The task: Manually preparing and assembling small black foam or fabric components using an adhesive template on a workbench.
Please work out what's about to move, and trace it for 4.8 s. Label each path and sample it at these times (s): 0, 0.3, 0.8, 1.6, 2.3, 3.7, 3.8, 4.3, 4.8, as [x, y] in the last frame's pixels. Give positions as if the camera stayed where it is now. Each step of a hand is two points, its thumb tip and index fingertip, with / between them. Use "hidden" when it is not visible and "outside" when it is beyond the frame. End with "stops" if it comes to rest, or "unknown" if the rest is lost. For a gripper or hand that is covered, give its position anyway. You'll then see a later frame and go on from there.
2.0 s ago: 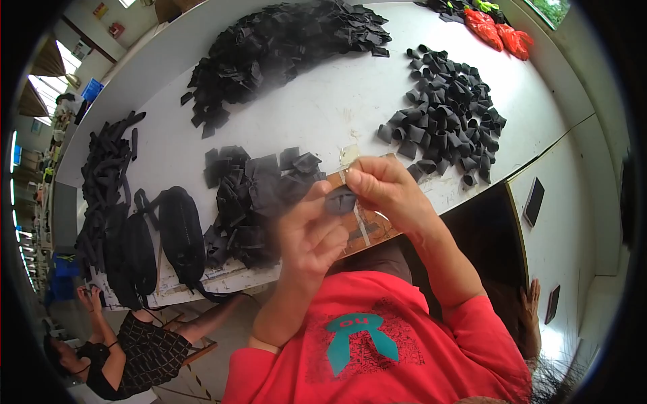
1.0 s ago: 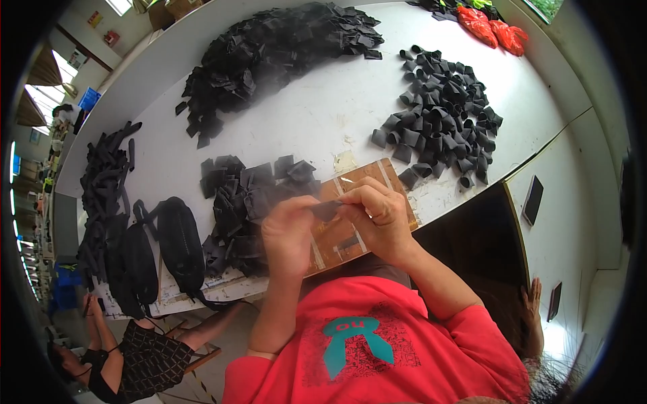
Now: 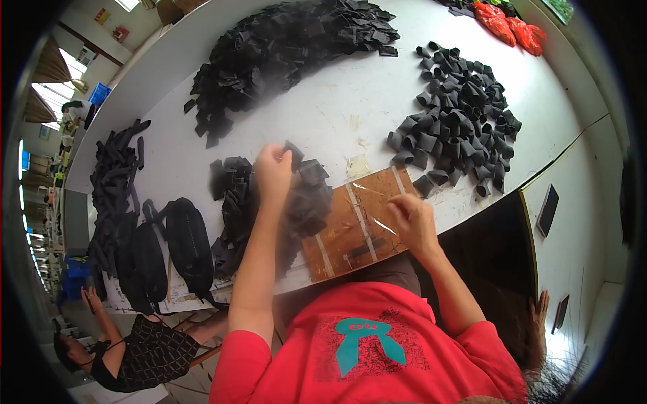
small black fabric sleeve: [293, 154] [329, 231] [363, 274] [350, 249] [350, 246] [342, 212] [396, 152] [381, 135] [381, 135]
small black fabric sleeve: hidden hidden hidden hidden hidden hidden hidden [310, 176] [346, 238]
left hand: [289, 153]/[283, 153] [321, 238]/[318, 227] [353, 263]/[360, 262] [350, 254]/[347, 252] [338, 241]/[336, 234] [314, 204]/[315, 195] [309, 176]/[303, 168] [309, 172]/[306, 170] [326, 244]/[328, 236]
right hand: [392, 208]/[393, 204] [340, 247]/[343, 236] [368, 268]/[371, 266] [354, 260]/[360, 249] [357, 235]/[359, 250] [359, 221]/[368, 219] [406, 162]/[405, 172] [384, 224]/[384, 220] [346, 247]/[360, 251]

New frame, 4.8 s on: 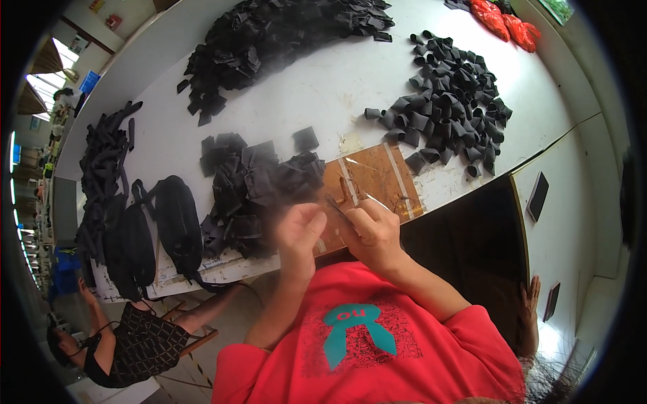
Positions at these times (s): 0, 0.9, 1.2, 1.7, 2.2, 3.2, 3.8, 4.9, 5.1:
small black fabric sleeve: [339, 210] [348, 217] [346, 219] [342, 195] [351, 183] [348, 186] [330, 184] [406, 99] [392, 80]
left hand: [318, 215]/[321, 208] [337, 221]/[332, 201] [334, 215]/[331, 209] [322, 199]/[329, 184] [323, 186]/[322, 177] [322, 188]/[322, 184] [312, 182]/[308, 182] [289, 128]/[282, 121] [297, 141]/[288, 134]
right hand: [339, 219]/[353, 222] [358, 208]/[361, 205] [358, 211]/[358, 216] [348, 173]/[349, 195] [337, 202]/[350, 175] [341, 195]/[348, 187] [326, 192]/[330, 184] [408, 116]/[416, 112] [404, 173]/[409, 161]

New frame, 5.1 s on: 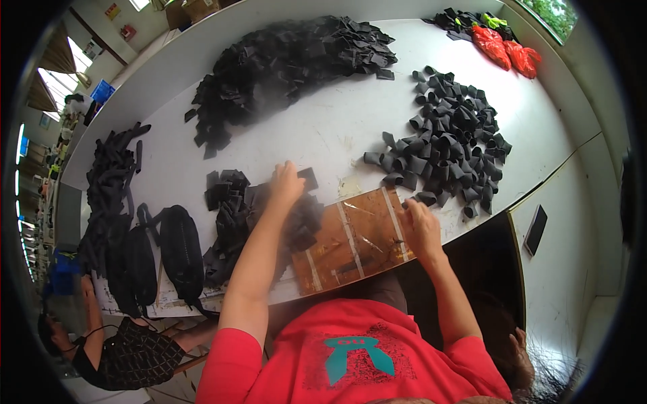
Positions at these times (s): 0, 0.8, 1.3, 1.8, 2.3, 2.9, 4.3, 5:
small black fabric sleeve: [306, 179] [326, 257] [338, 257] [342, 261] [336, 256] [339, 234] [324, 232] [349, 249]
left hand: [299, 178]/[291, 172] [312, 260]/[309, 255] [331, 262]/[329, 260] [332, 263]/[326, 254] [317, 251]/[319, 232] [333, 237]/[335, 220] [325, 237]/[327, 231] [339, 256]/[331, 252]
right hand: [401, 215]/[407, 204] [331, 266]/[344, 270] [340, 277]/[349, 255] [351, 262]/[351, 258] [345, 244]/[345, 256] [338, 244]/[348, 219] [343, 235]/[346, 230] [351, 270]/[357, 261]

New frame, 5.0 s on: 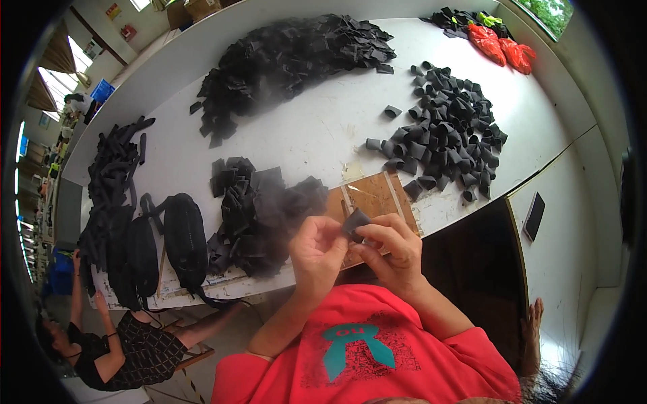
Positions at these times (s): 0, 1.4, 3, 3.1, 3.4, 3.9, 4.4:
small black fabric sleeve: hidden [315, 188] [346, 236] stops
left hand: [347, 230]/[339, 227] [309, 178]/[305, 173] [337, 240]/[339, 238] [338, 240]/[339, 237] [335, 238]/[337, 237] [337, 238]/[331, 229] [327, 226]/[330, 213]
right hand: [359, 244]/[365, 233] [389, 223]/[388, 218] [354, 250]/[362, 250] [354, 250]/[362, 251] [346, 256]/[357, 245] [356, 235]/[354, 234] [355, 215]/[356, 234]

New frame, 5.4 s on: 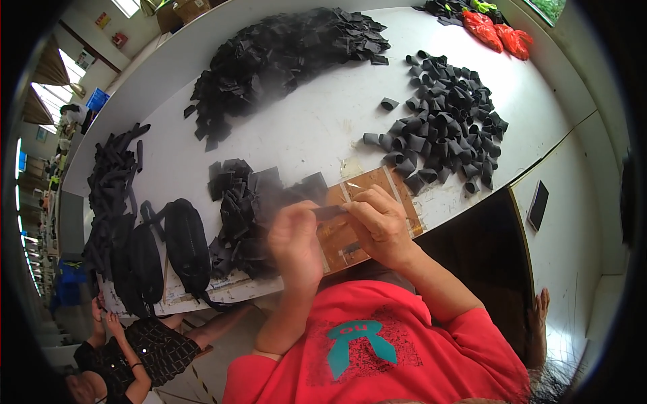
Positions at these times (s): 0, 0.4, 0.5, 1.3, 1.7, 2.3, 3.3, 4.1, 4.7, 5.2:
small black fabric sleeve: [330, 212] [334, 201] [371, 162] [393, 182] stops
small black fabric sleeve: [313, 185] [313, 185] [313, 185] [313, 176] [327, 234] [343, 234] [346, 238] [345, 209] [327, 207] [341, 205]
left hand: [302, 214]/[305, 208] [308, 195]/[310, 191] [304, 181]/[302, 178] [302, 170]/[301, 167] [310, 225]/[314, 219] [336, 233]/[336, 232] [339, 243]/[334, 227] [329, 203]/[326, 188] [302, 208]/[308, 203] [334, 209]/[332, 202]
right hand: [348, 214]/[347, 206] [357, 205]/[362, 204] [379, 179]/[384, 184] [374, 222]/[378, 221] [326, 253]/[336, 240] [343, 248]/[354, 237] [352, 232]/[353, 232] [345, 194]/[349, 205] [344, 213]/[345, 201] [347, 212]/[343, 202]

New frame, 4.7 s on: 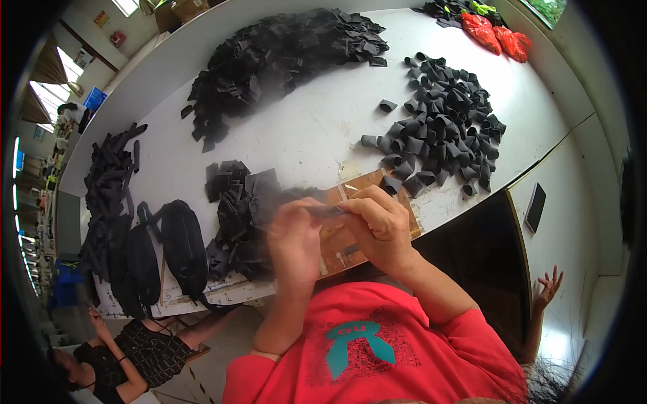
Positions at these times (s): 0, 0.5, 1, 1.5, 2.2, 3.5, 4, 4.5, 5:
small black fabric sleeve: [326, 211] [338, 213] [337, 213] [342, 211] [342, 215] stops
left hand: [300, 213]/[307, 208] [333, 214]/[331, 206] [333, 213]/[330, 212] [336, 212]/[337, 204] [345, 230]/[339, 228] [338, 257]/[335, 261] [338, 257]/[333, 261] [340, 257]/[335, 259] [331, 258]/[327, 266]
right hand: [343, 217]/[344, 205] [346, 217]/[342, 207] [347, 219]/[343, 208] [347, 219]/[346, 206] [370, 228]/[371, 226] [366, 229]/[369, 231] [367, 229]/[369, 231] [367, 227]/[370, 229] [376, 228]/[388, 198]

